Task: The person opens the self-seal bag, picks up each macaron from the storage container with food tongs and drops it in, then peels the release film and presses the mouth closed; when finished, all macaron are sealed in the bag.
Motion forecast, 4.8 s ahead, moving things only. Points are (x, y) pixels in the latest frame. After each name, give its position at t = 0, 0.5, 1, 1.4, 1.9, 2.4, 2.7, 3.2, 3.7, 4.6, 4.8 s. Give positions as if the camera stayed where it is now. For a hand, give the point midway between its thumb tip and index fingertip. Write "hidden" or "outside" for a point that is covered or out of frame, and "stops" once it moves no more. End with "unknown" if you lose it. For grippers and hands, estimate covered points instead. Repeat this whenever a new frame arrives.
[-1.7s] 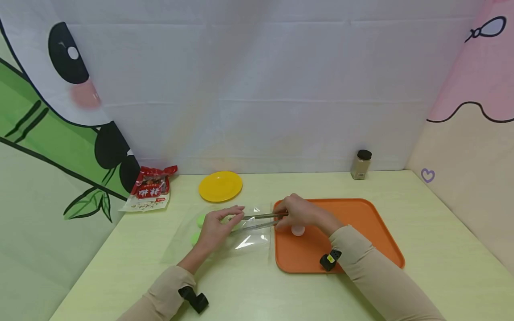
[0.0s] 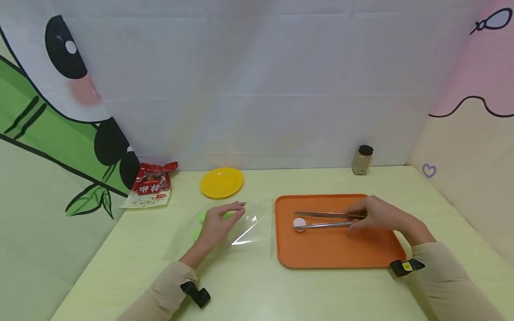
metal food tongs: (341, 219) (343, 220) (306, 215) (281, 223) (272, 223) (273, 224) (273, 223) (272, 222) (280, 220) (370, 199) (386, 205)
pink macaron: (300, 224) (301, 221) (264, 217) (241, 229) (234, 230) stops
right hand: (337, 221) (340, 221) (303, 219) (279, 227) (269, 227) (270, 229) (269, 228) (269, 227) (278, 226) (360, 204) (376, 211)

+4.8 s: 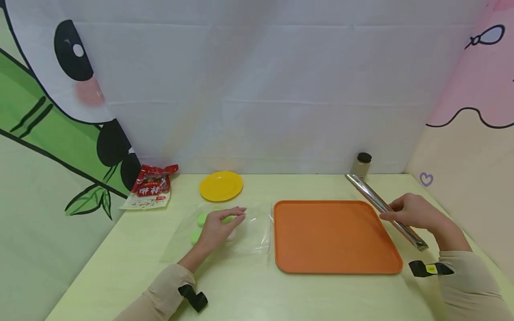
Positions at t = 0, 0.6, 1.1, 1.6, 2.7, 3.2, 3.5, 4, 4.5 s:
metal food tongs: (384, 210) (417, 248) (416, 255) (418, 262) stops
clear self-seal bag: (224, 235) (224, 236) (224, 236) (224, 236) (224, 236) (223, 235) (224, 235) (225, 233) (222, 254)
left hand: (239, 214) (238, 215) (238, 214) (238, 214) (238, 214) (238, 213) (236, 207) (246, 204) (217, 221)
right hand: (374, 218) (407, 249) (400, 241) unknown

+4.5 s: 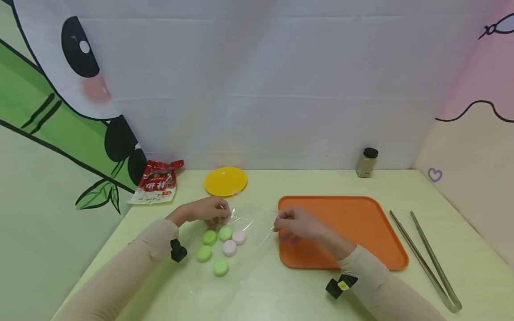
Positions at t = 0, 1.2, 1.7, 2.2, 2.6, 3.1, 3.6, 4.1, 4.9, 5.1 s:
clear self-seal bag: (226, 248) (234, 259) (233, 255) stops
thin release film strip: hidden hidden hidden hidden hidden hidden hidden (215, 206) (244, 192) (271, 196)
left hand: (222, 216) (207, 213) (206, 209) (205, 207) (204, 204) (205, 202) (206, 203) (209, 207) (203, 202) (203, 202)
right hand: (266, 225) (256, 211) (261, 214) (257, 192) (206, 200) (199, 199) (200, 199) (207, 201) (257, 172) (283, 180)

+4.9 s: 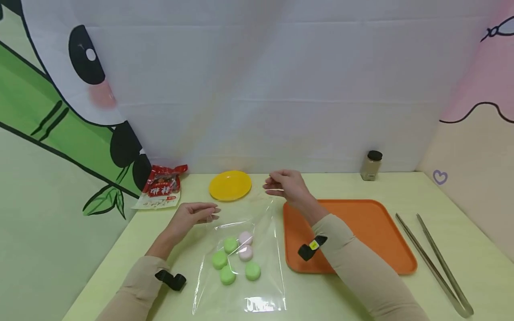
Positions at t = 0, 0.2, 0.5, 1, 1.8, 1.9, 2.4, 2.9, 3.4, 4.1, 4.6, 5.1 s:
thin release film strip: (251, 196) (277, 200) (312, 196) (339, 191) (351, 212) stops
right hand: (262, 176) (289, 183) (328, 177) (344, 169) (342, 196) (329, 195) (269, 199) (265, 207) (267, 206) stops

